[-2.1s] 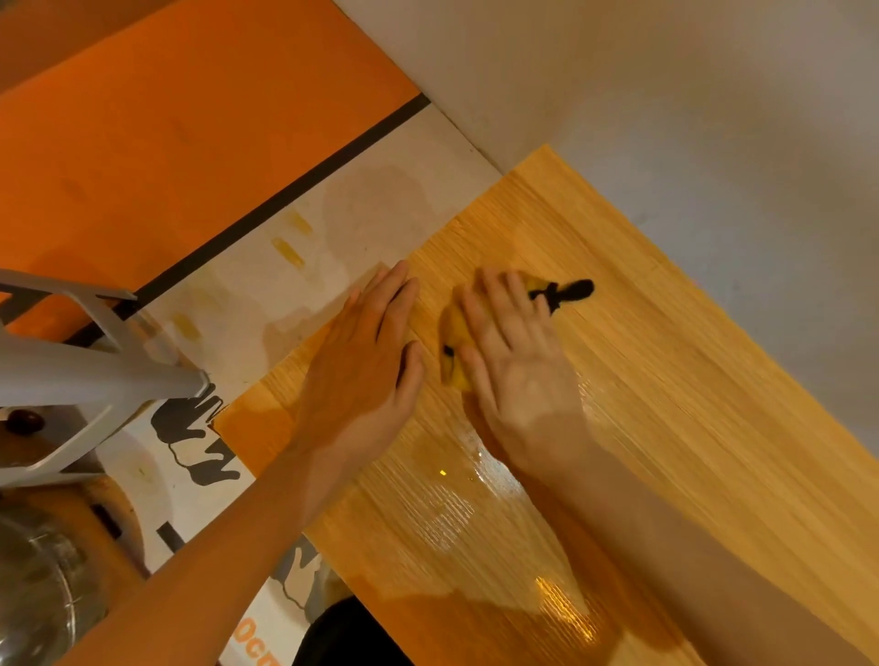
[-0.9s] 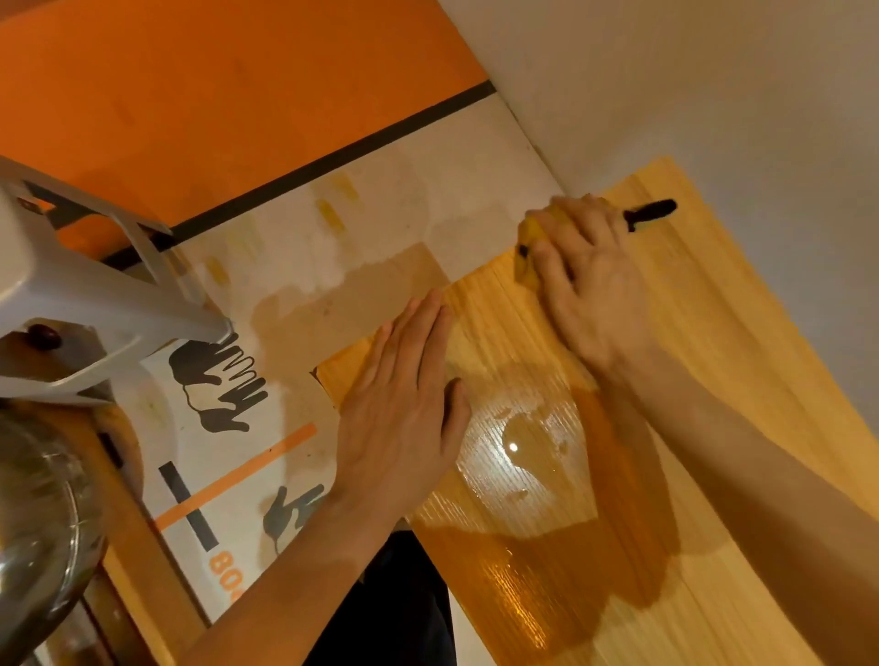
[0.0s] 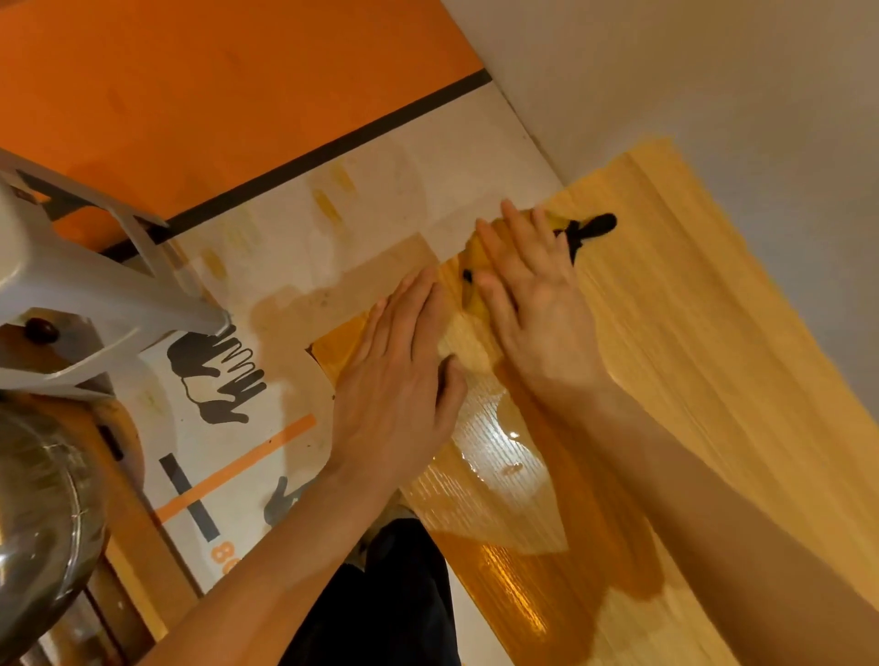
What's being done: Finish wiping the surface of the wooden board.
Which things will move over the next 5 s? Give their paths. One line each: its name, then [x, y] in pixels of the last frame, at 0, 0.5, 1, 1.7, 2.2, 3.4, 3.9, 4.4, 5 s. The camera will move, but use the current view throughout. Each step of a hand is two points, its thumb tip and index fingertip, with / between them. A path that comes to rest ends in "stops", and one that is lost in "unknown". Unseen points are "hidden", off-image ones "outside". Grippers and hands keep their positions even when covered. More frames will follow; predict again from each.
yellow cloth with black loop: [516, 261] [531, 331] [574, 346] [647, 366] [617, 455] [674, 403] [651, 363] [545, 320] [390, 319]
left hand: [445, 349]/[427, 277] [447, 349]/[426, 279] [467, 381]/[448, 312] [465, 377]/[448, 308] [467, 375]/[449, 311] [401, 376]/[370, 317] [396, 380]/[369, 318] [391, 386]/[371, 319] [363, 396]/[318, 334]
right hand: [484, 268]/[486, 220] [488, 348]/[492, 295] [536, 359]/[550, 301] [620, 353]/[669, 321] [591, 445]/[633, 398] [652, 404]/[660, 353] [628, 361]/[635, 317] [514, 321]/[521, 273] [362, 339]/[350, 290]

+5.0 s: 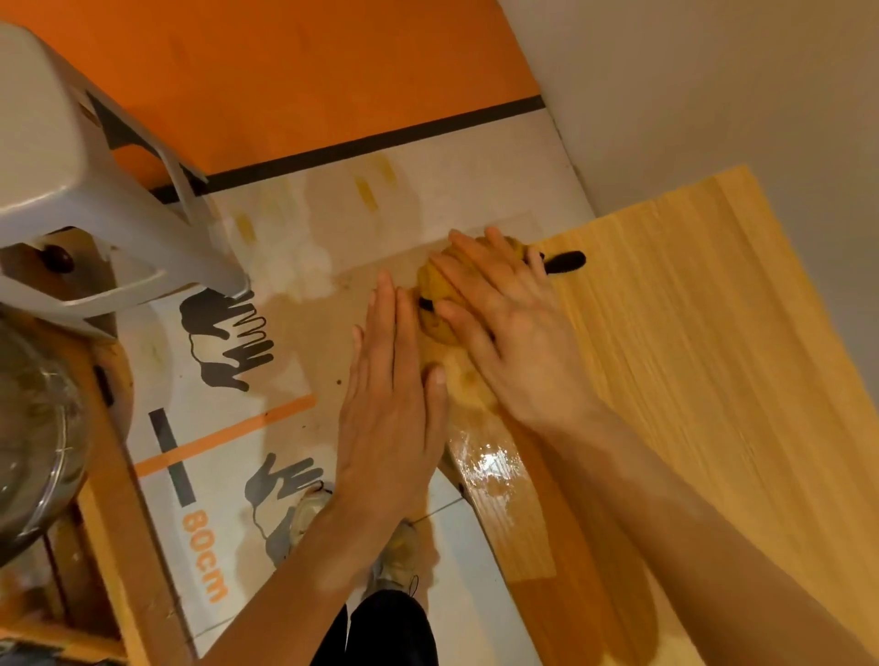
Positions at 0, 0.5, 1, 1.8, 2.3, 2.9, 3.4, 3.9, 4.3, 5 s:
yellow cloth with black loop: [475, 286] [459, 282] [426, 302] [469, 333] [436, 327] [446, 346] [503, 396] [510, 478] outside [690, 584]
left hand: [436, 357]/[400, 287] [436, 357]/[399, 287] [427, 368]/[384, 303] [403, 404]/[391, 326] [356, 356]/[363, 290] [379, 357]/[387, 285] [424, 395]/[405, 310] [450, 407]/[405, 312] [458, 416]/[410, 309] [571, 485]/[575, 443]
right hand: [446, 300]/[438, 250] [420, 257]/[429, 274] [394, 288]/[383, 281] [439, 348]/[432, 293] [394, 331]/[419, 269] [408, 363]/[446, 302] [469, 382]/[505, 329] [463, 472]/[521, 425] outside/[585, 626] [752, 542]/[671, 504]

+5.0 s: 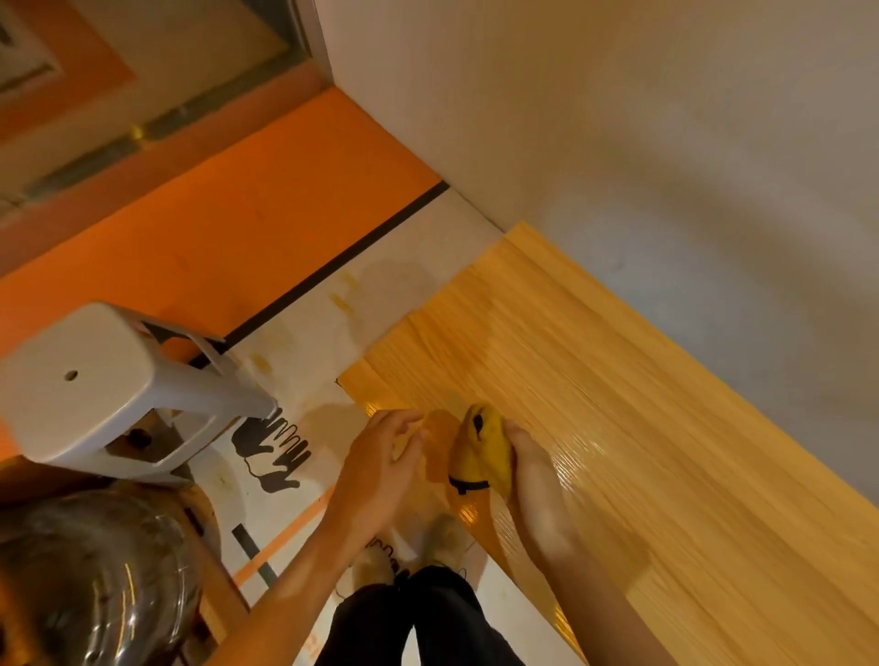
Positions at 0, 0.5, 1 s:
yellow cloth with black loop: [482, 450] [396, 399] [376, 374]
left hand: [422, 428]/[429, 411] [383, 398]/[396, 375] [376, 365]/[370, 357]
right hand: [499, 421]/[468, 420] [424, 366]/[424, 345] [385, 365]/[399, 357]

